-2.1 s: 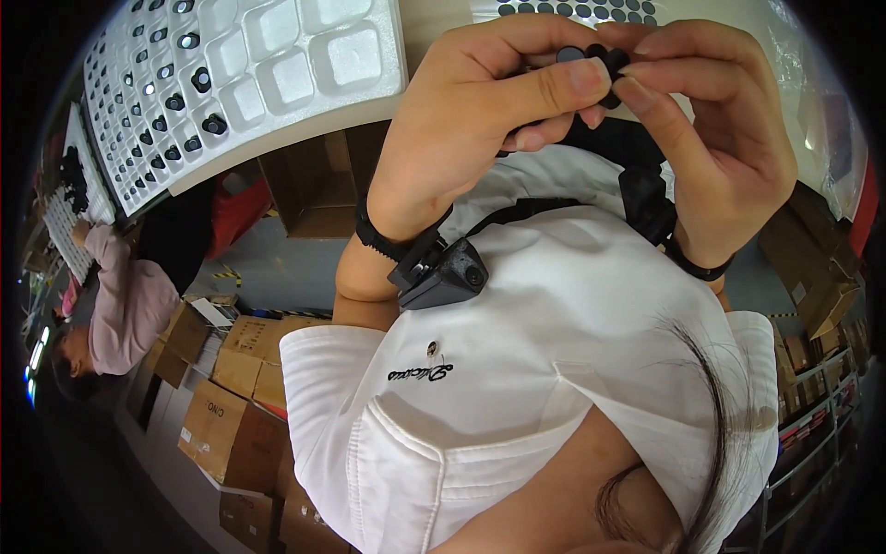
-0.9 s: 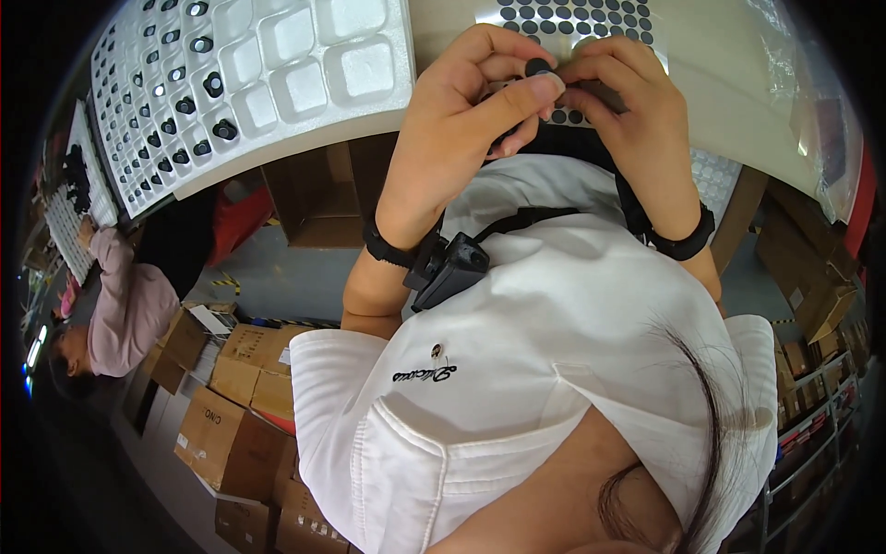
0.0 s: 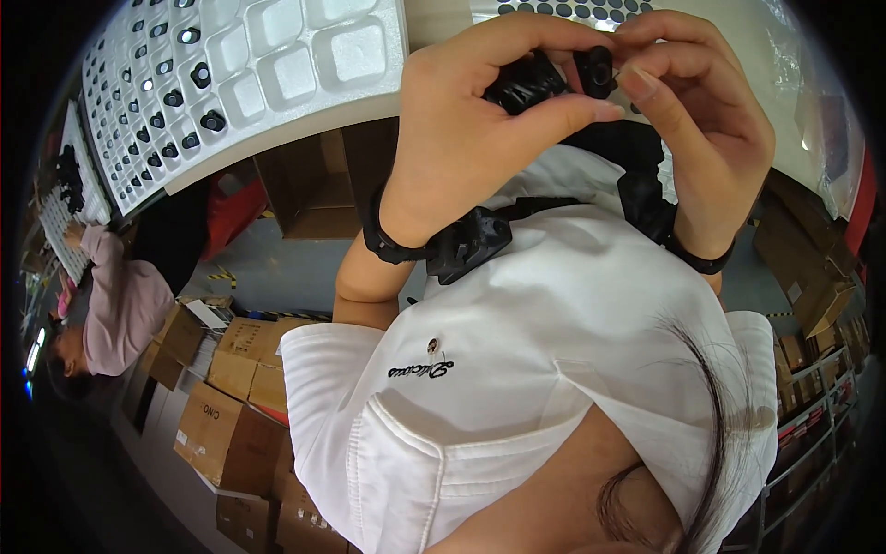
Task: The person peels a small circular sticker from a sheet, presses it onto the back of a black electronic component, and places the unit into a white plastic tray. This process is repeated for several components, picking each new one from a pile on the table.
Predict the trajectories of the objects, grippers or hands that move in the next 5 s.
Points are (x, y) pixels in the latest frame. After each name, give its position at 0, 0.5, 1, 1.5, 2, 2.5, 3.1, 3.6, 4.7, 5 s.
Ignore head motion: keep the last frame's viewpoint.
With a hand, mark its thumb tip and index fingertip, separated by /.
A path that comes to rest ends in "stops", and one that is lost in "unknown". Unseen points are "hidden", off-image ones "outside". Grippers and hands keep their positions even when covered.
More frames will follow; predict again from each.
bunch of black oval components: (529, 82) (543, 91) (531, 74) (536, 89) (540, 75) (514, 81) (544, 96) (539, 60) (564, 63) (556, 54)
black oval component: (595, 72) (611, 86) (603, 70) (615, 80) (619, 64) hidden hidden hidden hidden hidden
black oval component: hidden hidden hidden hidden hidden hidden (576, 71) (569, 57) (604, 66) (595, 57)
left hand: (591, 104)/(575, 42) (624, 145)/(647, 82) (609, 122)/(630, 73) (622, 107)/(658, 57) (597, 94)/(595, 30) (516, 15)/(580, 39) (567, 31)/(604, 68) (554, 58)/(580, 47) (586, 82)/(602, 21) (566, 82)/(595, 30)
right hand: (615, 69)/(622, 64) (640, 89)/(641, 80) (646, 66)/(609, 60) (641, 65)/(587, 55) (639, 55)/(598, 49) outside (598, 82)/(605, 68) (590, 67)/(593, 57) (609, 79)/(632, 75) (601, 59)/(623, 51)

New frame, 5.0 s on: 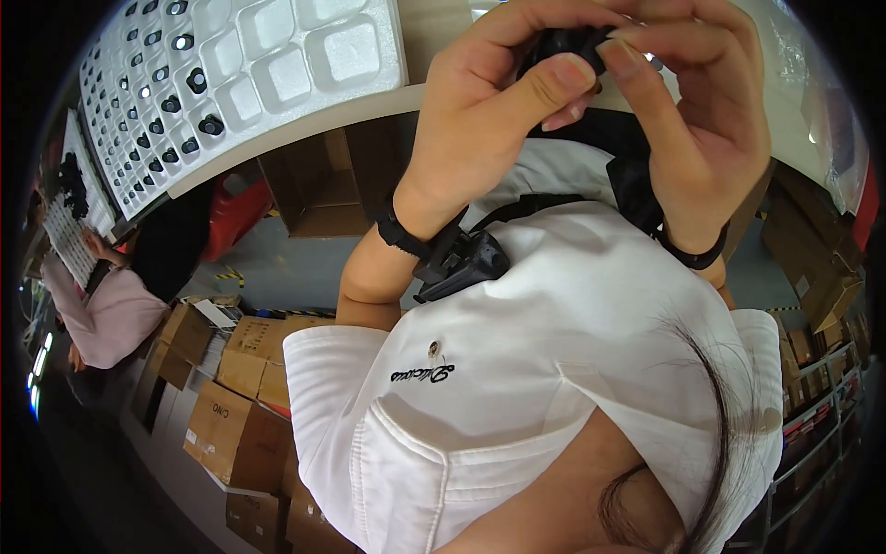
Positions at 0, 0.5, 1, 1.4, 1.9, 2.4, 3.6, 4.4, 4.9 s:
bunch of black oval components: (559, 46) (546, 70) (527, 66) (538, 58) (564, 82) (570, 66) (531, 37) (560, 44) (571, 74)
black oval component: hidden hidden hidden (558, 55) (601, 93) (598, 72) hidden hidden hidden
black oval component: hidden hidden hidden hidden hidden hidden hidden (579, 37) (650, 107)
left hand: (570, 75)/(599, 21) (544, 37)/(578, 30) (548, 45)/(550, 40) (563, 56)/(566, 51) (580, 77)/(626, 79) (587, 61)/(610, 53) (557, 50)/(559, 6) (579, 39)/(603, 18) (630, 92)/(659, 60)
right hand: (605, 51)/(629, 42) (598, 62)/(610, 6) (598, 68)/(594, 49) (603, 70)/(602, 63) (630, 98)/(638, 83) (619, 89)/(632, 73) (632, 59)/(627, 18) (626, 84)/(628, 77) (693, 103)/(697, 97)

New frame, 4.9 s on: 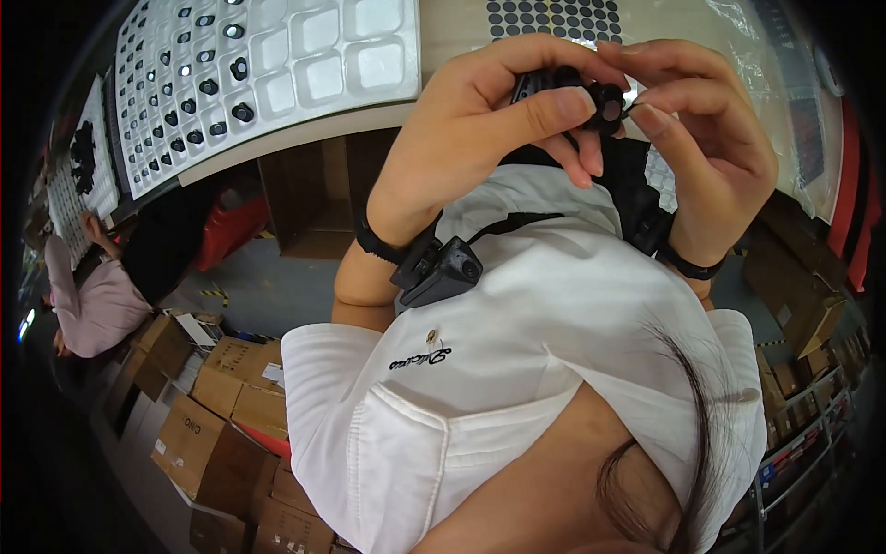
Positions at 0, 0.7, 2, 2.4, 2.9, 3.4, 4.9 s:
bunch of black oval components: (551, 86) (539, 80) (515, 74) (523, 83) (537, 96) (560, 118) (501, 87)
black oval component: hidden hidden hidden hidden (576, 104) (611, 128) hidden
left hand: (592, 94)/(617, 75) (571, 132)/(625, 103) (520, 68)/(541, 63) (540, 89)/(548, 61) (571, 132)/(545, 40) (574, 139)/(554, 59) (532, 91)/(534, 78)
right hand: (644, 105)/(645, 97) (621, 108)/(626, 93) (587, 100)/(588, 69) (575, 110)/(580, 103) (610, 94)/(617, 102) (640, 125)/(646, 122) (631, 34)/(651, 2)

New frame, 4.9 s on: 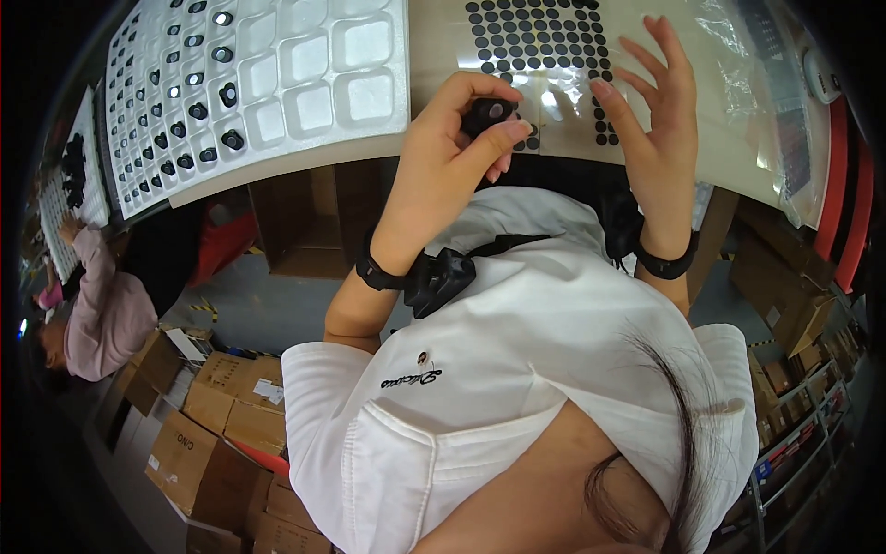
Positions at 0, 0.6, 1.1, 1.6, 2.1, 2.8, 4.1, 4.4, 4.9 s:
bunch of black oval components: (486, 118) (499, 122) (515, 145) (526, 164) (523, 172) hidden (511, 126) (516, 127) (534, 132)
black oval component: (497, 112) (514, 116) (539, 137) (565, 155) (566, 163) (553, 133) hidden hidden hidden
black oval component: hidden hidden hidden hidden hidden hidden (527, 127) (535, 133) (554, 141)
left hand: (516, 122)/(518, 107) (515, 132)/(525, 95) (543, 169)/(541, 123) (561, 171)/(561, 123) (574, 181)/(569, 138) (540, 144)/(558, 100) (511, 134)/(523, 99) (506, 131)/(534, 102) (519, 200)/(559, 161)
right hand: (615, 61)/(636, 26) (552, 128)/(547, 113) (582, 121)/(582, 117) (592, 154)/(593, 145) (583, 165)/(583, 151) (574, 127)/(559, 136) (523, 81)/(533, 77) (605, 120)/(603, 113) (574, 141)/(580, 132)

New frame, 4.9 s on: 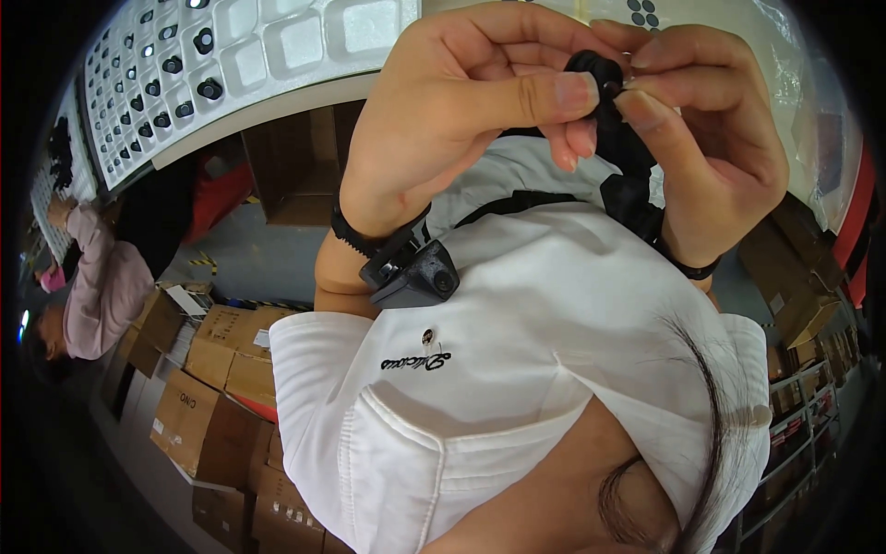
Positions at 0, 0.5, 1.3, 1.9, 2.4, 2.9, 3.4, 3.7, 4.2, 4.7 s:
bunch of black oval components: (584, 75) (592, 73) (575, 121) (556, 69) (599, 88) (596, 86) (594, 74) (597, 4) outside hidden
left hand: (558, 155)/(614, 115) (587, 74)/(610, 51) (565, 139)/(590, 116) (543, 83)/(566, 41) (551, 143)/(592, 89) (550, 168)/(597, 120) (575, 66)/(597, 49) (568, 53)/(583, 41) outside unknown
right hand: (630, 93)/(641, 84) (621, 78)/(617, 62) (524, 21)/(536, 5) (543, 18)/(550, 15) (633, 102)/(637, 91) (635, 107)/(645, 94) (601, 100)/(607, 34) (578, 83)/(578, 23) (622, 51)/(619, 3) (611, 51)/(597, 32)

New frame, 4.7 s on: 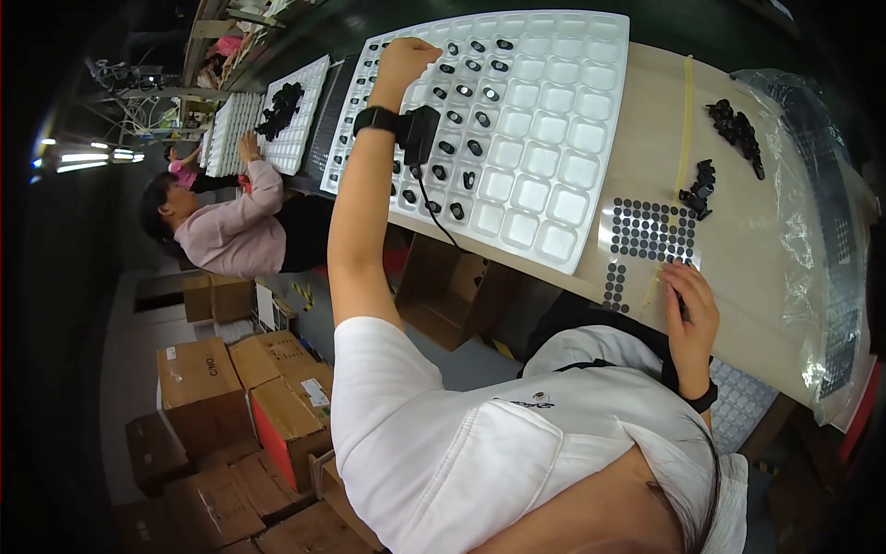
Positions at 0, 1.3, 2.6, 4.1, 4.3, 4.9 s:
bunch of black oval components: hidden hidden (398, 106) (460, 58) (468, 83) (499, 137)
left hand: (444, 50)/(437, 53) (496, 34)/(487, 34) (394, 104)/(393, 93) (459, 63)/(458, 49) (456, 84)/(454, 71) (481, 103)/(507, 99)

